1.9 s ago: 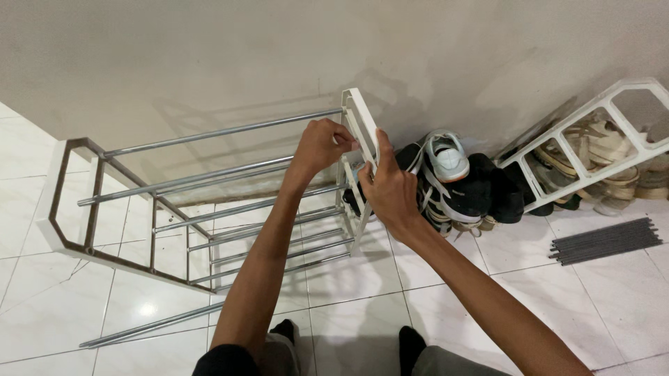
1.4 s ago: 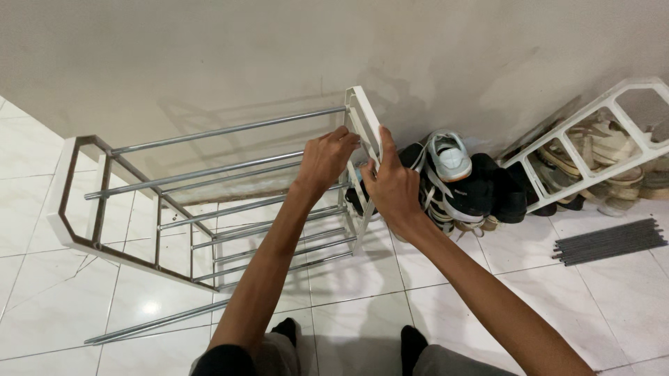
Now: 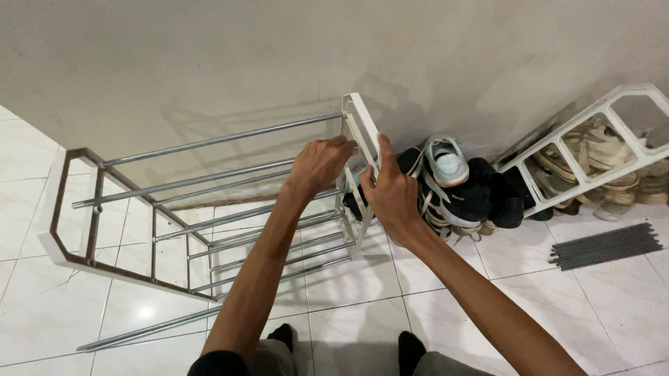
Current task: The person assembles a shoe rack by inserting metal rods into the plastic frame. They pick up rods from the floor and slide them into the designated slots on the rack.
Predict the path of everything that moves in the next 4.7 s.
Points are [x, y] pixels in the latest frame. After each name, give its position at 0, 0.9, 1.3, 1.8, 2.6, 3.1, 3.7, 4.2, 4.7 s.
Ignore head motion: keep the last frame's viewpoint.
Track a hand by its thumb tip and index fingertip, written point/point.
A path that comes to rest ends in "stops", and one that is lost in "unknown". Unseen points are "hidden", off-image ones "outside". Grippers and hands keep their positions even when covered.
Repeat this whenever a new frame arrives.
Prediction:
white shoe rack with metal bars: [230, 206] [230, 208] [231, 204] [240, 194] [281, 169] stops
silver metal rod: [213, 176] [218, 184] [215, 190] [245, 206] [216, 249] [209, 293] [105, 357] [129, 347] [142, 339]
left hand: [348, 153]/[351, 150] [348, 152]/[349, 146] [345, 151]/[346, 147] [366, 169]/[366, 161] [333, 213]/[325, 205] [214, 297]/[216, 283] [131, 355]/[127, 352] [146, 346]/[145, 347] [163, 348]/[164, 329]
right hand: [368, 169]/[385, 132] [366, 168]/[385, 130] [368, 168]/[386, 132] [365, 171]/[387, 135] [348, 210]/[338, 196] [307, 247]/[300, 239] [202, 325]/[204, 317] [204, 323]/[205, 319] [204, 325]/[207, 326]

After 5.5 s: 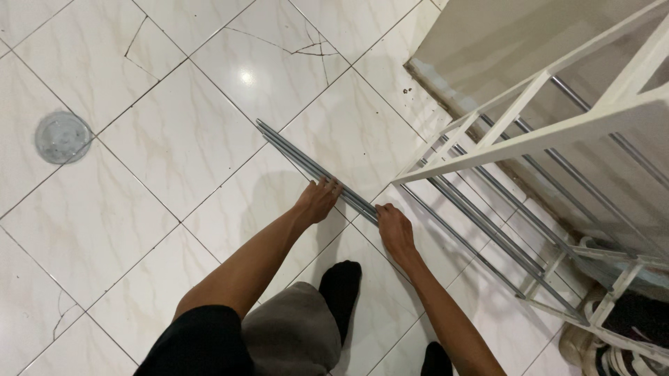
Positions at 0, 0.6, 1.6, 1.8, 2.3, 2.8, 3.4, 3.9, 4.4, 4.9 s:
white shoe rack with metal bars: [549, 178] [549, 178] [549, 178] [549, 178] [622, 187] [619, 191] [609, 193] [601, 202] [605, 205] [596, 201]
silver metal rod: [319, 170] [345, 180] stops
silver metal rod: [596, 219] [596, 219] [610, 215] [604, 212] [614, 215] [616, 219] [606, 222] [594, 228] [596, 232] [590, 227]
left hand: [327, 203]/[338, 184] [406, 207]/[418, 186] [529, 158]/[550, 130] [491, 154]/[521, 121] [487, 152]/[515, 123] [487, 151]/[511, 130] [478, 151]/[503, 130] [477, 158]/[509, 131] [479, 157]/[496, 137] [474, 156]/[492, 133]
right hand: [379, 214]/[377, 206] [407, 211]/[414, 208] [576, 194]/[592, 176] [585, 193]/[581, 174] [539, 163]/[549, 152] [522, 140]/[530, 146] [526, 139]/[527, 153] [513, 148]/[519, 142] [518, 151]/[519, 147] [511, 139]/[515, 144]

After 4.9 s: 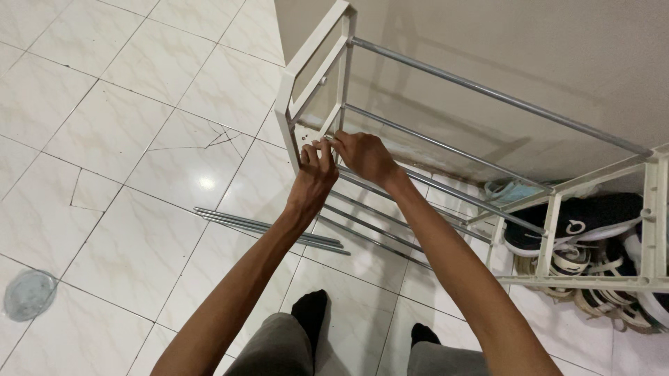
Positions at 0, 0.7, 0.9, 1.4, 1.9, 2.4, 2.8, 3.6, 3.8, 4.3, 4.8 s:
white shoe rack with metal bars: [458, 162] [460, 163] [459, 160] [459, 162] [460, 166] [462, 168] [463, 168] [459, 169] [461, 169] [444, 169] [437, 164]
silver metal rod: [436, 184] [436, 186] [437, 183] [438, 187] [440, 190] [442, 191] [443, 192] [439, 191] [440, 192] [422, 188] [416, 182]
left hand: [316, 166]/[316, 145] [315, 168]/[320, 141] [316, 168]/[320, 139] [317, 170]/[321, 140] [314, 167]/[323, 139] [316, 166]/[324, 139] [318, 165]/[322, 138] [314, 169]/[317, 139] [315, 167]/[318, 140] [305, 168]/[309, 138] [328, 173]/[344, 145]
right hand: [333, 144]/[342, 146] [332, 147]/[343, 151] [332, 142]/[344, 147] [332, 145]/[341, 142] [334, 147]/[342, 147] [338, 141]/[344, 153] [334, 145]/[344, 148] [331, 151]/[339, 146] [331, 148]/[336, 143] [338, 153]/[348, 147] [365, 163]/[378, 159]

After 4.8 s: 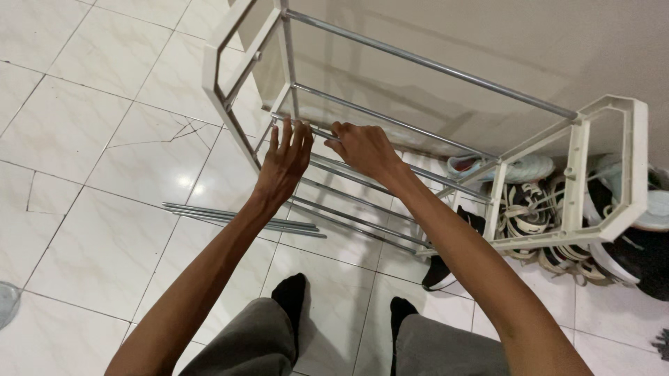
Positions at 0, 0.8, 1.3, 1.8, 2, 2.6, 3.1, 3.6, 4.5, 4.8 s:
white shoe rack with metal bars: [397, 136] [392, 128] [376, 118] [366, 115] [361, 111] [382, 112] [384, 114] [383, 114] [379, 118] [378, 118]
silver metal rod: [380, 157] [386, 141] [375, 135] [368, 128] [362, 126] [372, 131] [367, 131] stops
left hand: [292, 158]/[303, 127] [354, 148]/[365, 139] [361, 147]/[380, 126] [424, 154]/[444, 136] [445, 155]/[454, 137] [471, 160]/[480, 151] [481, 159]/[481, 153] [479, 159]/[483, 153] [473, 162]/[482, 154] [469, 159]/[481, 156]
right hand: [327, 144]/[341, 138] [418, 157]/[413, 147] [450, 175]/[450, 161] [469, 202]/[484, 207] [513, 191]/[522, 199] [490, 169]/[505, 140] [497, 171]/[510, 138] [494, 168]/[507, 136] [493, 173]/[502, 141] [492, 170]/[502, 139]

